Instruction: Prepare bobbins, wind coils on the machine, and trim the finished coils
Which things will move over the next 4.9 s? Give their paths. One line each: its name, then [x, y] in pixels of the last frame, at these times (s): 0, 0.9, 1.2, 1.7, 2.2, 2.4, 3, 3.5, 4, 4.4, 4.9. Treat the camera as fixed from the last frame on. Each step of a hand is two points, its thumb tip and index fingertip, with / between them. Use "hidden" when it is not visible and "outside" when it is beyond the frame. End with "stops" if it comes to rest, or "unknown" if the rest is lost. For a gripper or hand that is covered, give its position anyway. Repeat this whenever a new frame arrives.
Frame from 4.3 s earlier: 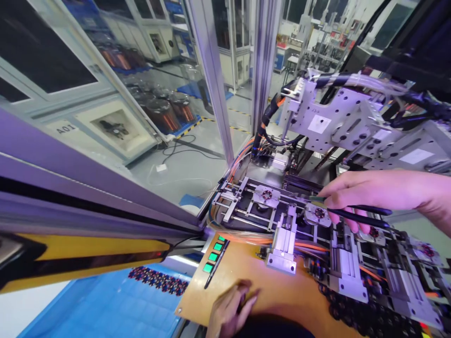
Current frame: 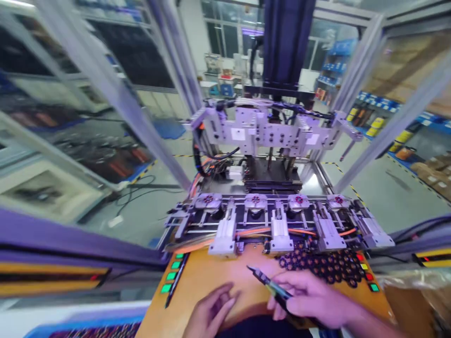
cutting pliers with black and yellow handles: [271, 286] [235, 319] stops
copper-wound coil: [208, 199] [208, 199] [205, 196] [208, 195] [203, 194] [208, 210] [213, 298] [207, 286] [213, 280] stops
copper-wound coil: [255, 200] [255, 200] [256, 196] [253, 197] [249, 217] [257, 264] [253, 286] [239, 280] [223, 276] stops
right hand: [283, 300]/[266, 289] [266, 241]/[260, 232] [257, 204]/[256, 200] [251, 208]/[252, 205] [247, 229]/[246, 231] [260, 275]/[253, 275] [253, 298]/[247, 282] [232, 289]/[230, 280] [300, 265]/[292, 252] [334, 205]/[333, 199] [333, 206]/[334, 200]

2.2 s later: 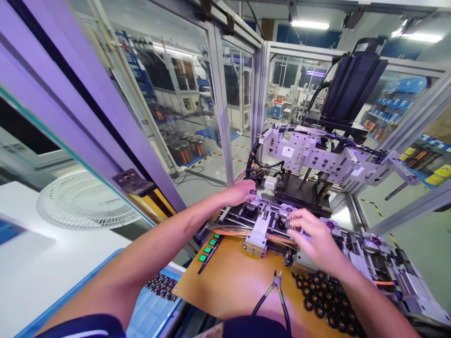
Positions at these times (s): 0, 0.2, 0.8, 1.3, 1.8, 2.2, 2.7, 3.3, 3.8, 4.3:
copper-wound coil: [252, 192] [259, 205] [251, 275] [235, 271] stops
copper-wound coil: [290, 223] [290, 264] [282, 283] [258, 281] [245, 271] stops
copper-wound coil: [331, 225] [331, 225] [331, 225] [331, 225] [331, 225] [331, 225] [330, 225] [222, 281] [234, 270] [234, 280]
copper-wound coil: [376, 241] [376, 241] [376, 241] [376, 241] [376, 241] [375, 242] [378, 243] [280, 305] [242, 275] [239, 282]
black ring bobbin: hidden hidden hidden hidden hidden hidden hidden hidden [298, 297] [313, 303]
left hand: [256, 198]/[257, 194] [258, 211]/[260, 212] [247, 285]/[247, 280] [238, 276]/[236, 262] [246, 264]/[248, 248] [327, 233]/[331, 225] [331, 234]/[332, 230] [226, 283]/[229, 284] [244, 291]/[246, 266] [242, 295]/[247, 270]
right hand: [290, 230]/[288, 232] [295, 273]/[291, 267] [284, 290]/[283, 273] [253, 284]/[253, 274] [325, 288]/[320, 271] [371, 246]/[371, 239] [369, 247]/[370, 242] [280, 306]/[277, 309] [295, 312]/[289, 301] [311, 312]/[305, 305]

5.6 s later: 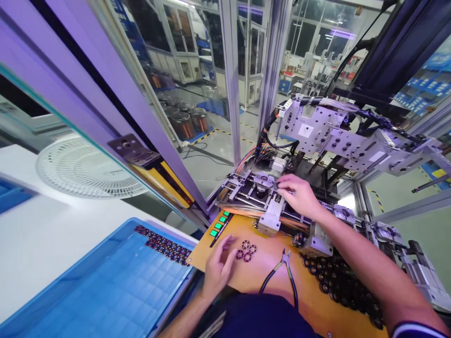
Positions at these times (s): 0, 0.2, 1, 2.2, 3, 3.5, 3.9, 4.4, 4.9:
black ring bobbin: [278, 185] [264, 174] hidden [264, 179] stops
black ring bobbin: hidden hidden hidden [315, 269] [286, 280] [306, 190] [303, 193] stops
left hand: [234, 249]/[232, 236] [235, 249]/[233, 237] [237, 250]/[236, 239] [272, 203]/[269, 180] [284, 290]/[291, 270] [235, 252]/[229, 234] [236, 253]/[230, 235] [236, 252]/[230, 235] [232, 252]/[227, 236]
right hand: [278, 191]/[276, 193] [265, 178]/[264, 178] unknown

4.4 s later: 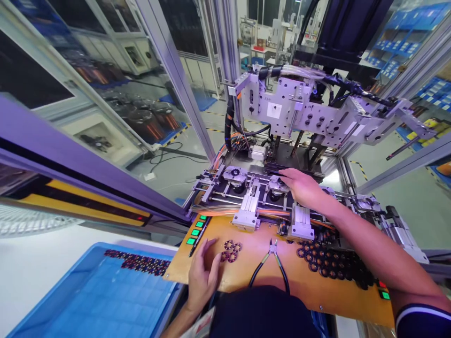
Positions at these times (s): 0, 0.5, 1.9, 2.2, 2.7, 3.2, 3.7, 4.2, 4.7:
black ring bobbin: hidden hidden [298, 267] [332, 191] [327, 191] stops
black ring bobbin: hidden hidden hidden hidden hidden hidden [308, 256] [306, 253] [288, 273]
left hand: [219, 254]/[208, 238] [212, 257]/[203, 241] [257, 287]/[259, 260] [215, 265]/[209, 248] [215, 258]/[207, 243] unknown
right hand: [290, 187]/[279, 185] [333, 235]/[331, 218] [301, 263]/[295, 266] [334, 194]/[327, 195] [328, 194]/[322, 195] [339, 204]/[322, 195] [339, 208]/[324, 196] [314, 262]/[306, 254] [295, 277]/[288, 276]

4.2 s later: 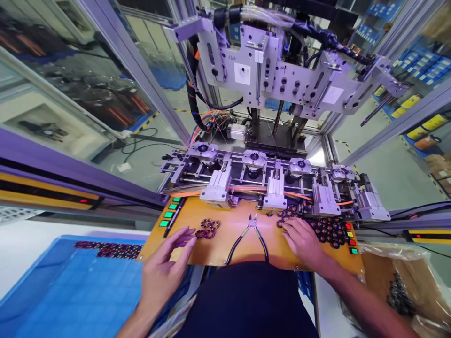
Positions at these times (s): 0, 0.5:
black ring bobbin: [280, 223] [258, 241]
left hand: [194, 243]/[189, 228] [236, 249]/[244, 232]
right hand: [288, 230]/[281, 224] [265, 244]/[258, 243]

